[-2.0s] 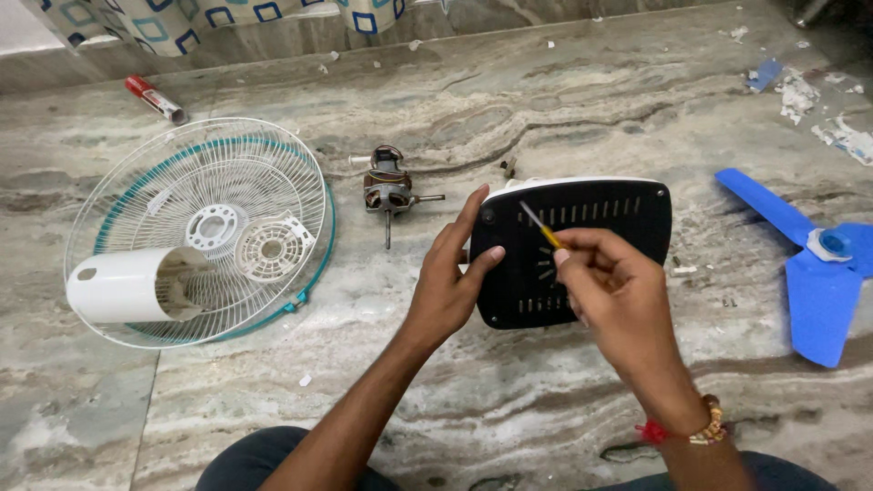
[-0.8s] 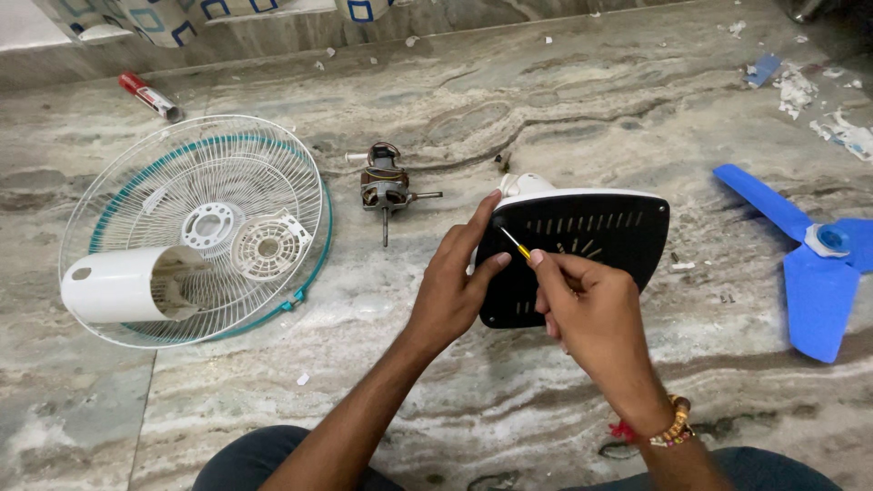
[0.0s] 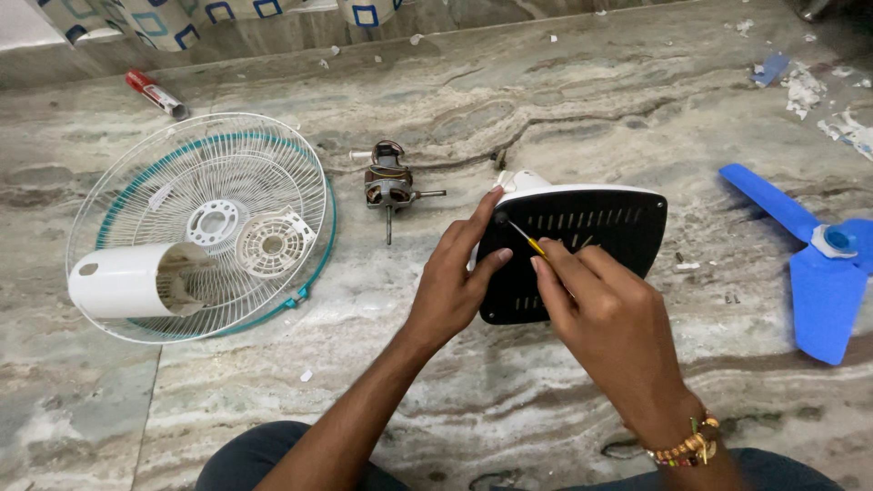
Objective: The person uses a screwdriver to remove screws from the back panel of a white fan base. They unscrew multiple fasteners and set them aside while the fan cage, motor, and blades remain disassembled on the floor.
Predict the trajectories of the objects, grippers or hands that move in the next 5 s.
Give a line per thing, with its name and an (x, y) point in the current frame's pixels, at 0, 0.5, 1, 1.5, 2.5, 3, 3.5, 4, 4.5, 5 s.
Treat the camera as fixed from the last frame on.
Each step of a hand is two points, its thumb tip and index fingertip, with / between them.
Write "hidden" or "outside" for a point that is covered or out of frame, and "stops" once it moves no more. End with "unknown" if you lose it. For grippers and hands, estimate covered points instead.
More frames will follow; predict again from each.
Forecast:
right hand: (540, 272)/(545, 242) (549, 267)/(555, 246) (552, 251)/(532, 270) (543, 257)/(530, 264) (529, 266)/(537, 250) (530, 270)/(533, 242) (547, 259)/(553, 238) (553, 254)/(538, 264) (538, 261)/(522, 268) (521, 265)/(531, 244)

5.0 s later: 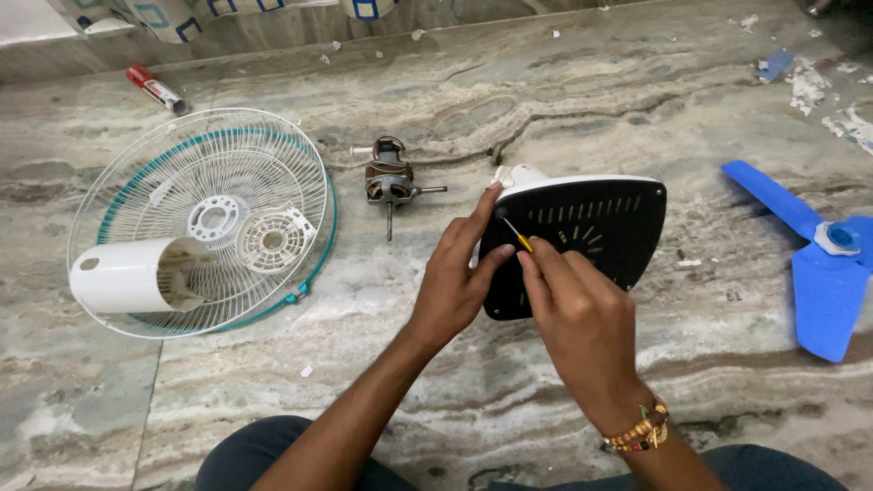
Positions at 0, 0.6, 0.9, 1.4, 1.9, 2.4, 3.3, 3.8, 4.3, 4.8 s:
white fan base with black bottom panel: (572, 247) (564, 234) (563, 230) (570, 240) (568, 244) (568, 246) (567, 239) (568, 240) stops
yellow-handled screwdriver: (533, 254) (565, 244) (551, 237) (533, 249) (538, 253) (558, 250) (535, 252) (536, 252) (540, 253) (545, 250)
left hand: (511, 252)/(496, 183) (501, 240)/(477, 172) (497, 238)/(473, 170) (508, 248)/(490, 183) stops
right hand: (522, 259)/(532, 238) (558, 245)/(567, 229) (560, 244)/(551, 243) (538, 249)/(525, 256) (532, 256)/(539, 239) (553, 249)/(560, 228) (545, 244)/(527, 269) (545, 242)/(526, 267) (534, 254)/(542, 247) (539, 251)/(547, 243)

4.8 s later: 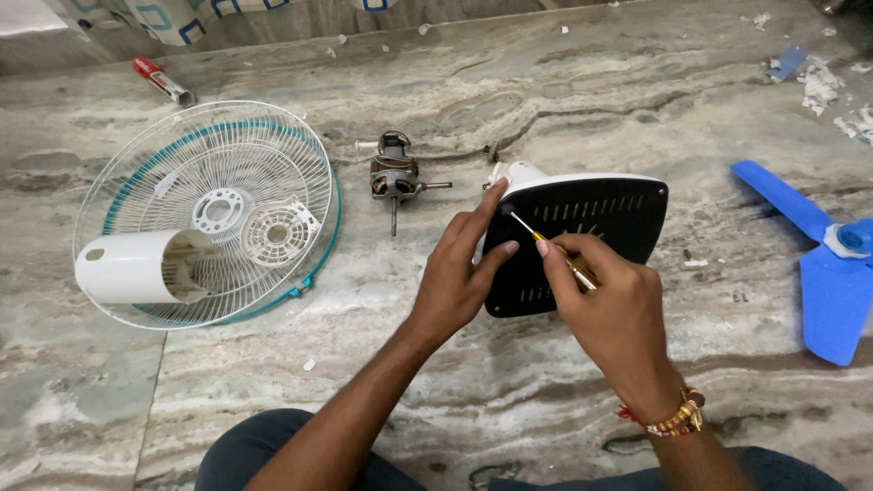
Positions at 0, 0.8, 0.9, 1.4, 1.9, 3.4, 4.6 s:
yellow-handled screwdriver: (551, 248) (552, 249) (552, 251) (527, 272) (540, 268) (550, 245) (558, 239)
left hand: (514, 248)/(501, 180) (500, 248)/(487, 188) (499, 255)/(489, 197) (498, 265)/(490, 199) (508, 273)/(507, 202) (514, 246)/(500, 174) (512, 244)/(499, 175)
right hand: (545, 249)/(554, 241) (551, 248)/(555, 247) (548, 249)/(554, 247) (526, 268)/(532, 269) (537, 265)/(539, 269) (545, 247)/(544, 241) (565, 242)/(551, 252)

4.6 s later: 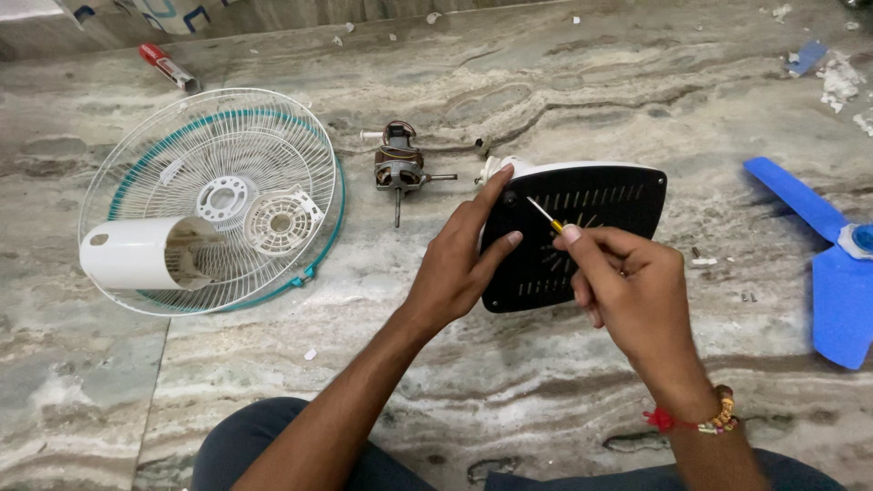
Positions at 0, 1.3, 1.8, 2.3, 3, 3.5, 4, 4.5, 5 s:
right hand: (572, 237)/(558, 246) (552, 245)/(547, 244) (561, 244)/(566, 229) (569, 239)/(568, 237) (552, 246)/(553, 245) (550, 250)/(560, 230) (567, 241)/(563, 240) (557, 243)/(545, 266) (551, 251)/(553, 247)

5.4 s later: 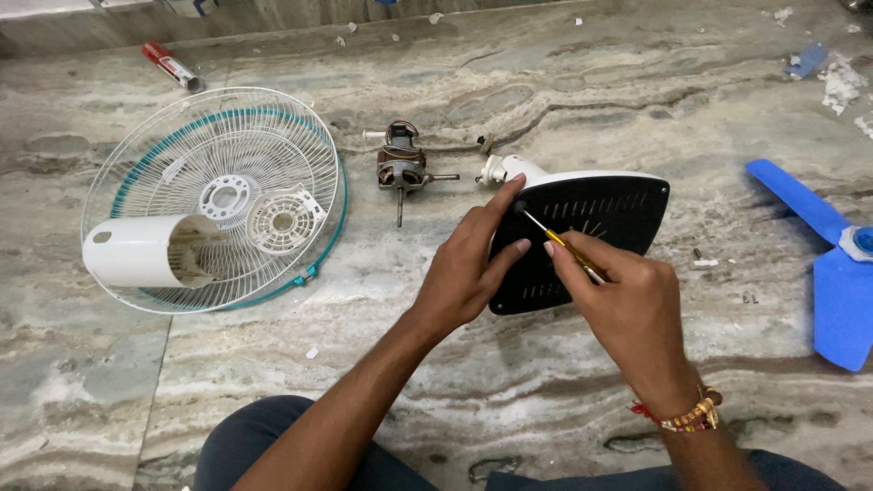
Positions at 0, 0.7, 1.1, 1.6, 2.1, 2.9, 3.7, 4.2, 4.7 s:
right hand: (559, 253)/(567, 233) (558, 247)/(551, 256) (560, 246)/(549, 270) (554, 250)/(560, 246) (564, 251)/(572, 244) (565, 241)/(546, 271) (566, 240)/(548, 272) (554, 250)/(565, 230) (560, 246)/(565, 231)

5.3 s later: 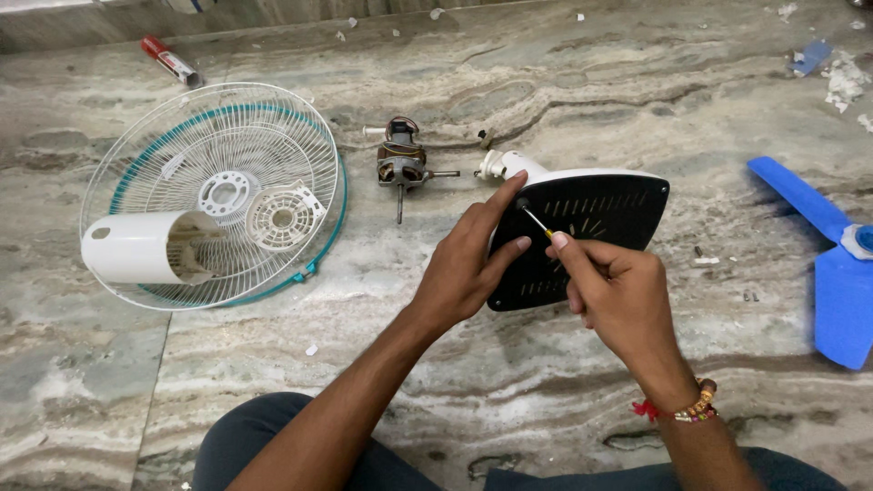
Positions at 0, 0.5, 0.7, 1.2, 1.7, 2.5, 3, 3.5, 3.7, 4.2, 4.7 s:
right hand: (560, 244)/(549, 259) (559, 248)/(567, 230) (564, 247)/(569, 242) (562, 245)/(555, 257) (559, 247)/(560, 251) (561, 250)/(562, 245) (559, 245)/(552, 264) (556, 249)/(563, 238) (560, 253)/(570, 233) (566, 249)/(571, 241) (559, 252)/(558, 251)

